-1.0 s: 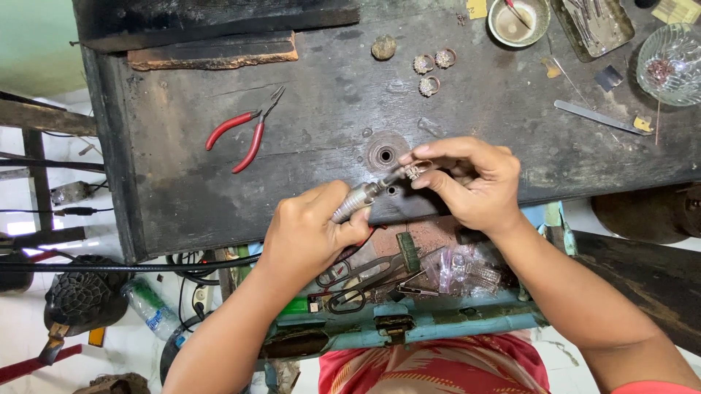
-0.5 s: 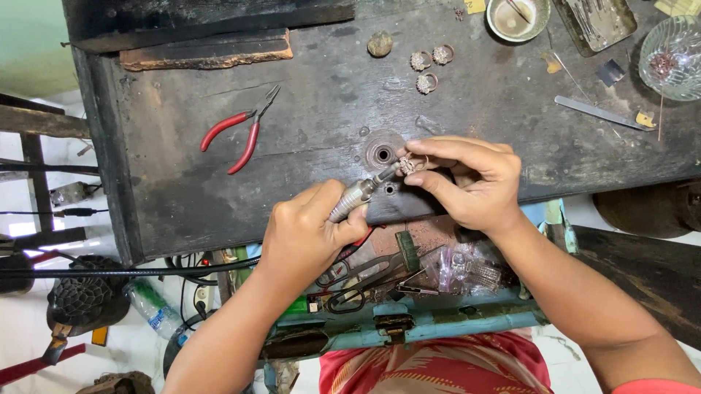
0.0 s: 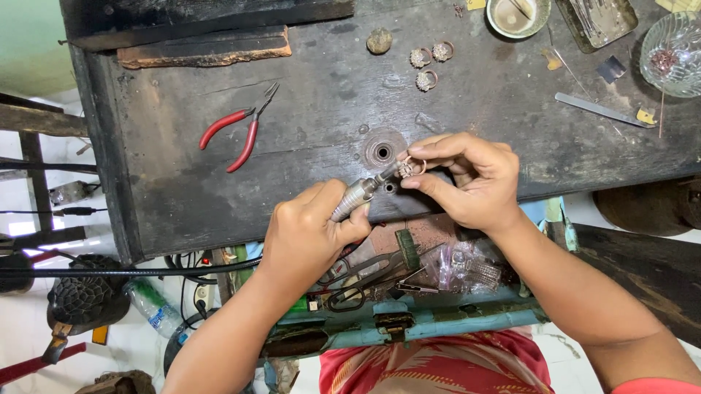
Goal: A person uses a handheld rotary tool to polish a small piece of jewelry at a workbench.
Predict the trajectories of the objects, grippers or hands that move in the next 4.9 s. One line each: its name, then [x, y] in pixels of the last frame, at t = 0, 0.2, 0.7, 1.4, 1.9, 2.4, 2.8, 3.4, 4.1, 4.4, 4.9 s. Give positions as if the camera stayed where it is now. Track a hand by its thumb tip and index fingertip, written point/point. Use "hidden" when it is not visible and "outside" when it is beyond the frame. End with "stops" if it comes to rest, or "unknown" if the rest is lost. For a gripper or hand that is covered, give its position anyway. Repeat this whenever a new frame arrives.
silver rotary tool handpiece: [352, 199] [348, 197] [335, 188] stops
ornate copper cluster ring: [411, 166] [412, 165] [433, 185] [439, 201] [448, 200] [445, 201] [446, 199] [453, 195] [455, 185] [452, 184] [437, 186]
left hand: [369, 207]/[336, 216] [365, 202]/[336, 214] [352, 188]/[333, 203] [352, 186]/[336, 194] [352, 184]/[338, 189] stops
right hand: [406, 179]/[417, 154] [406, 176]/[417, 154] [421, 199]/[452, 177] [421, 222]/[444, 192] [427, 227]/[464, 193] [419, 222]/[449, 193] [416, 223]/[445, 191] [415, 238]/[448, 189] [424, 223]/[449, 176] [433, 220]/[451, 171] [451, 194]/[455, 149]

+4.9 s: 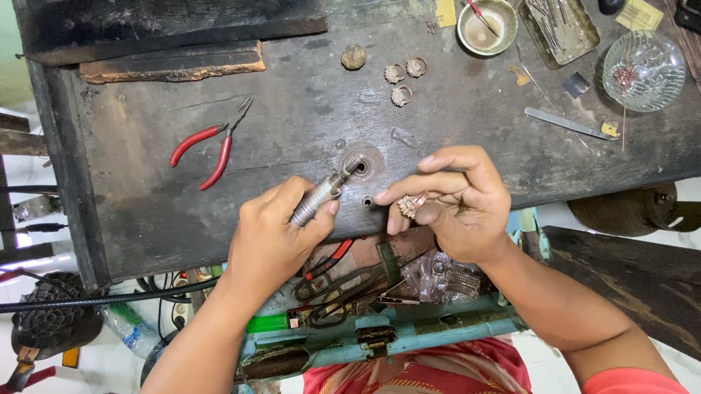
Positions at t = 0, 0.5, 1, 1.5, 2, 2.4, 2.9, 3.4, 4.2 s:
silver rotary tool handpiece: [314, 200] [286, 156] [282, 169] stops
ornate copper cluster ring: [412, 205] [401, 199] [392, 225] [373, 229] [371, 229] [372, 229] [376, 230] [368, 241] [375, 231]
left hand: [330, 204]/[314, 201] [282, 179]/[273, 152] [334, 220]/[324, 202] [349, 228]/[356, 229] [347, 227]/[352, 225] [351, 230]/[354, 230] [355, 239]/[365, 238] [358, 254]/[348, 248] [357, 247]/[345, 245]
right hand: [425, 214]/[428, 167] [397, 214]/[418, 223] [394, 229]/[425, 201] [378, 228]/[398, 215] [375, 228]/[401, 205] [374, 231]/[405, 204] [374, 232]/[398, 213] [365, 245]/[375, 233] [368, 240]/[383, 233]

